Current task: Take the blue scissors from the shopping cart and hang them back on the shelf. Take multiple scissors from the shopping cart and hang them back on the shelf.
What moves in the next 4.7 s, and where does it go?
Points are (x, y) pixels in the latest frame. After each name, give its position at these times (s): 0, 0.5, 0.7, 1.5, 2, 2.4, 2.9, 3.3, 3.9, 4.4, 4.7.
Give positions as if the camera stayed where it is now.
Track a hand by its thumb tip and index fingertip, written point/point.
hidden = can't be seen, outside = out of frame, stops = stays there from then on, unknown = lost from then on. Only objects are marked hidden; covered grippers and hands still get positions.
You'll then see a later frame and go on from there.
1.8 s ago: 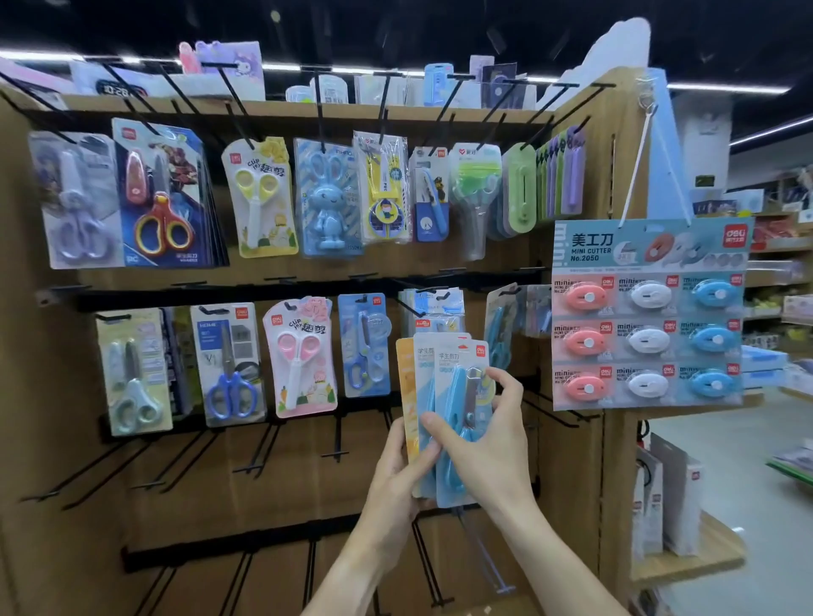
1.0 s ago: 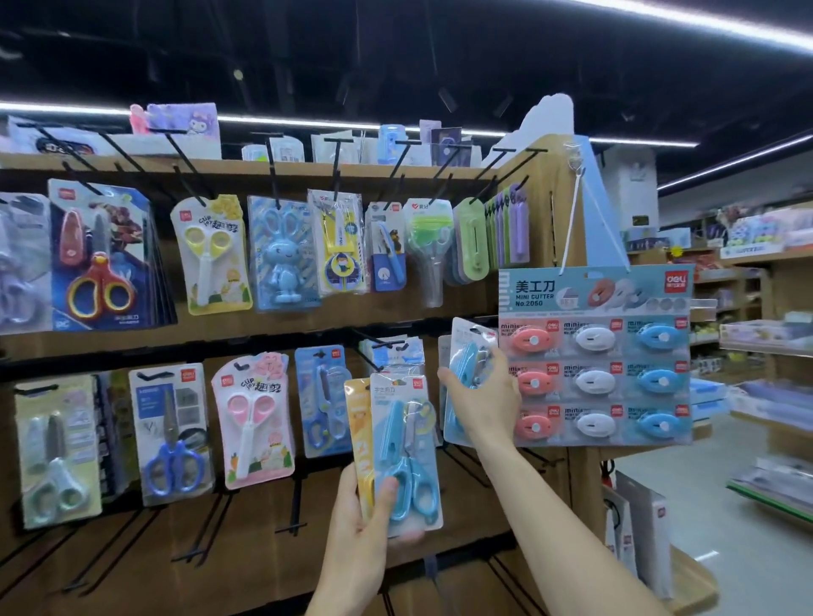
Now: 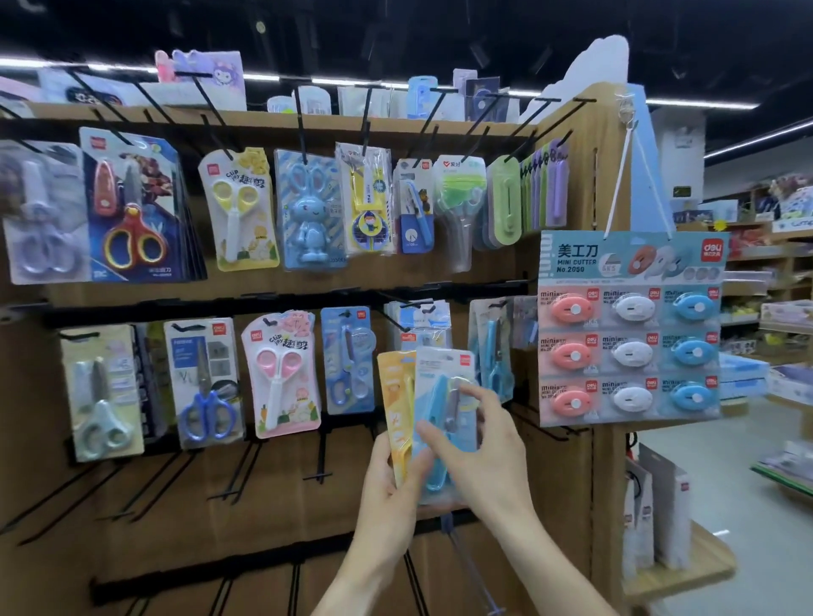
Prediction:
light blue scissors pack: (446, 419) (468, 414) (504, 361) (497, 350) (517, 348) (517, 348) hidden hidden hidden hidden hidden
yellow scissors pack: (396, 413) (418, 414) (426, 422) (425, 416) (459, 410) (501, 346) (496, 347) (495, 348) hidden hidden hidden
left hand: (427, 444)/(420, 420) (429, 452)/(431, 425) (424, 447)/(427, 426) (421, 438)/(423, 418) (451, 453)/(460, 430) (482, 415)/(475, 387) (481, 405)/(487, 392) (455, 419)/(457, 404) outside outside outside
right hand: (423, 423)/(458, 385) (427, 422)/(477, 374) (462, 365)/(505, 330) (462, 361)/(501, 323) (419, 446)/(467, 415) (475, 348)/(513, 331) (471, 352)/(507, 332) (471, 382)/(498, 347) outside outside outside

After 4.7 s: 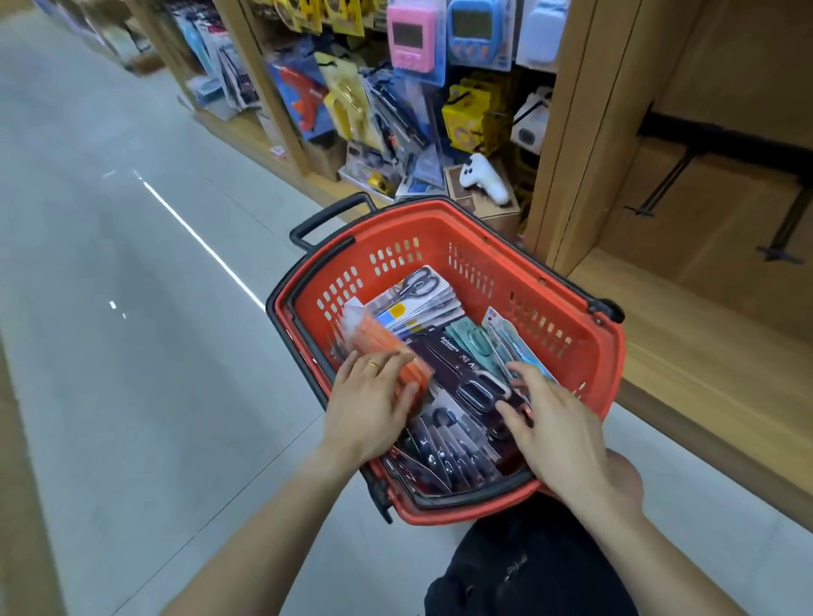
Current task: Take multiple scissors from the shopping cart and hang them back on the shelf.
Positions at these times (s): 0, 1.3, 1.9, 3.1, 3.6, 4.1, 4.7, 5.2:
black scissors pack: hidden hidden hidden (495, 329) (548, 330) (532, 328) (506, 262) (631, 220)
left hand: (412, 380)/(410, 356) (375, 413)/(404, 391) (399, 431)/(413, 415) (452, 252)/(451, 225) (524, 232)/(528, 241) (545, 222)/(519, 233) (513, 202)/(468, 227) (617, 197)/(609, 191)
right hand: (497, 404)/(508, 366) (410, 472)/(416, 426) (415, 464)/(421, 425) (523, 237)/(530, 234) (572, 228)/(575, 227) (544, 197)/(568, 216) (639, 234)/(681, 232) (683, 245)/(695, 240)

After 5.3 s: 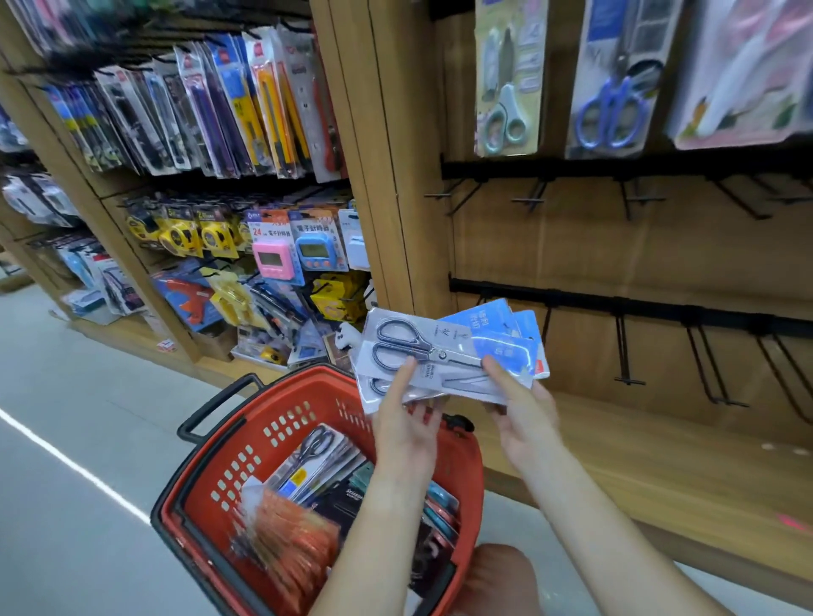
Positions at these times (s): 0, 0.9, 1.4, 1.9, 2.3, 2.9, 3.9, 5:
black scissors pack: (445, 358) (586, 372) (643, 398) (708, 389) outside outside outside hidden
left hand: (422, 361)/(417, 355) (544, 413)/(572, 407) (633, 381)/(647, 388) (685, 353)/(715, 372) outside outside outside outside
right hand: (478, 364)/(490, 356) (599, 323)/(603, 318) (644, 328)/(634, 325) (735, 318)/(744, 319) outside outside outside outside

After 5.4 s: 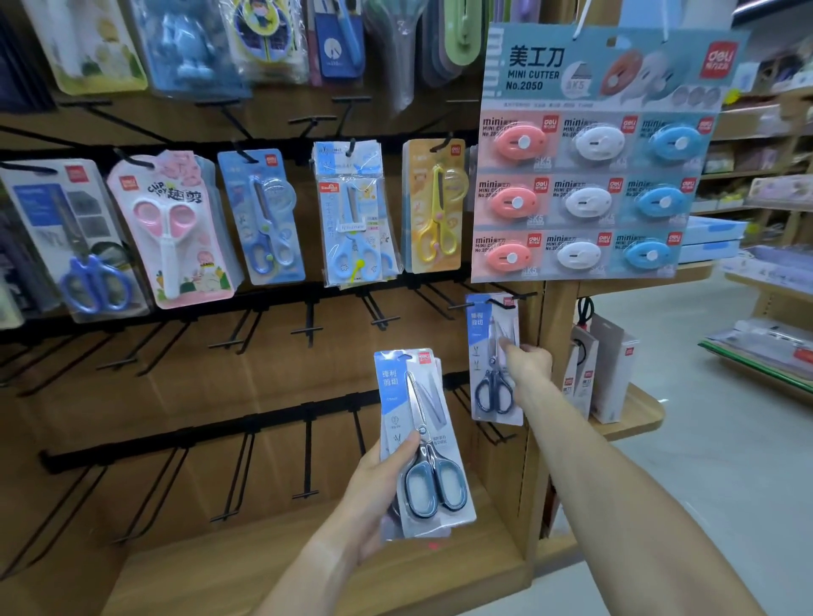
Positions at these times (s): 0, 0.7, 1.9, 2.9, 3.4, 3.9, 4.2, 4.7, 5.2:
black scissors pack: (494, 359) (487, 314) hidden hidden hidden hidden hidden hidden hidden
gray-blue scissors pack: (424, 442) (476, 411) (486, 339) hidden hidden hidden hidden hidden hidden
black scissors pack: hidden (427, 442) (433, 438) (497, 364) (490, 339) stops
left hand: (420, 433)/(426, 430) (442, 433)/(451, 431) (451, 474)/(446, 436) (463, 465)/(447, 418) (307, 517)/(308, 482) outside outside outside outside
right hand: (502, 337)/(510, 346) (439, 405)/(491, 376) (468, 358)/(494, 344) (464, 349)/(504, 328) (326, 486)/(345, 447) outside outside outside outside

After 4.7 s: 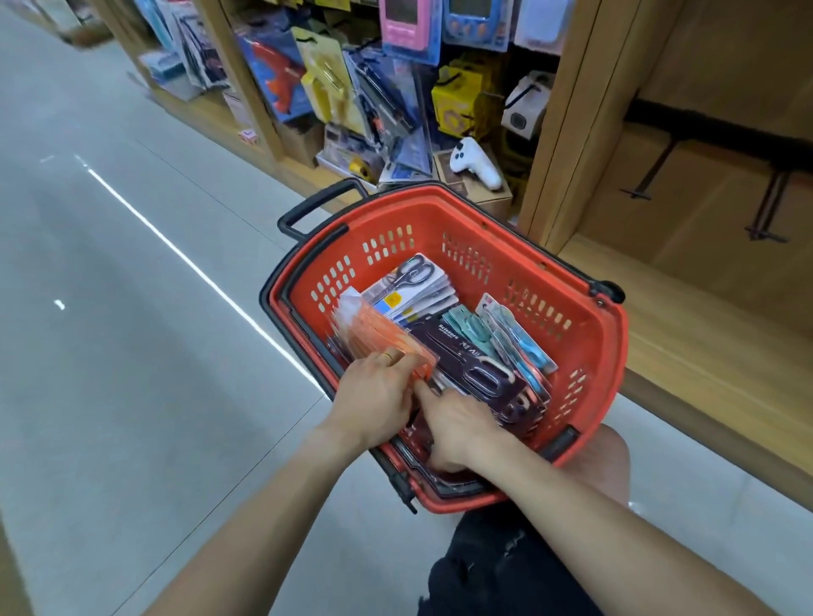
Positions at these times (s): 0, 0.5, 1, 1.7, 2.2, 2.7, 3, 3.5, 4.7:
black scissors pack: hidden hidden (446, 409) (665, 214) outside outside hidden hidden hidden
left hand: (407, 384)/(421, 357) (405, 385)/(419, 357) (425, 352)/(418, 323) (666, 220)/(630, 215) outside outside outside outside outside
right hand: (438, 456)/(421, 390) (436, 458)/(420, 399) (453, 426)/(474, 396) (651, 278)/(715, 251) outside outside unknown

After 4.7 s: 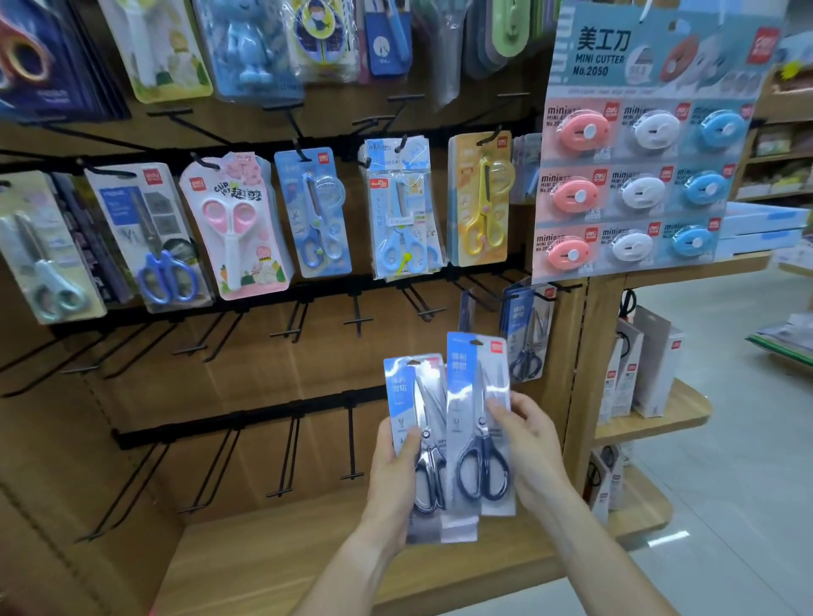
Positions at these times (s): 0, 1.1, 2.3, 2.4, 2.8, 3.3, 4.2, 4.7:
black scissors pack: (480, 423) (470, 328) hidden hidden hidden hidden hidden hidden
black scissors pack: (419, 438) (440, 439) (466, 342) (462, 322) (462, 322) hidden hidden hidden
black scissors pack: hidden hidden (417, 446) (426, 448) (496, 401) (492, 366) hidden hidden
left hand: (417, 427)/(422, 415) (431, 427)/(422, 417) (400, 419)/(408, 415) (409, 422)/(417, 419) (475, 406)/(479, 382) (469, 388)/(465, 356) outside/(121, 585) outside
right hand: (490, 404)/(488, 398) (439, 408)/(462, 408) (484, 339)/(499, 347) (490, 357)/(507, 354) (500, 381)/(513, 363) (498, 346)/(503, 325) outside/(159, 585) outside

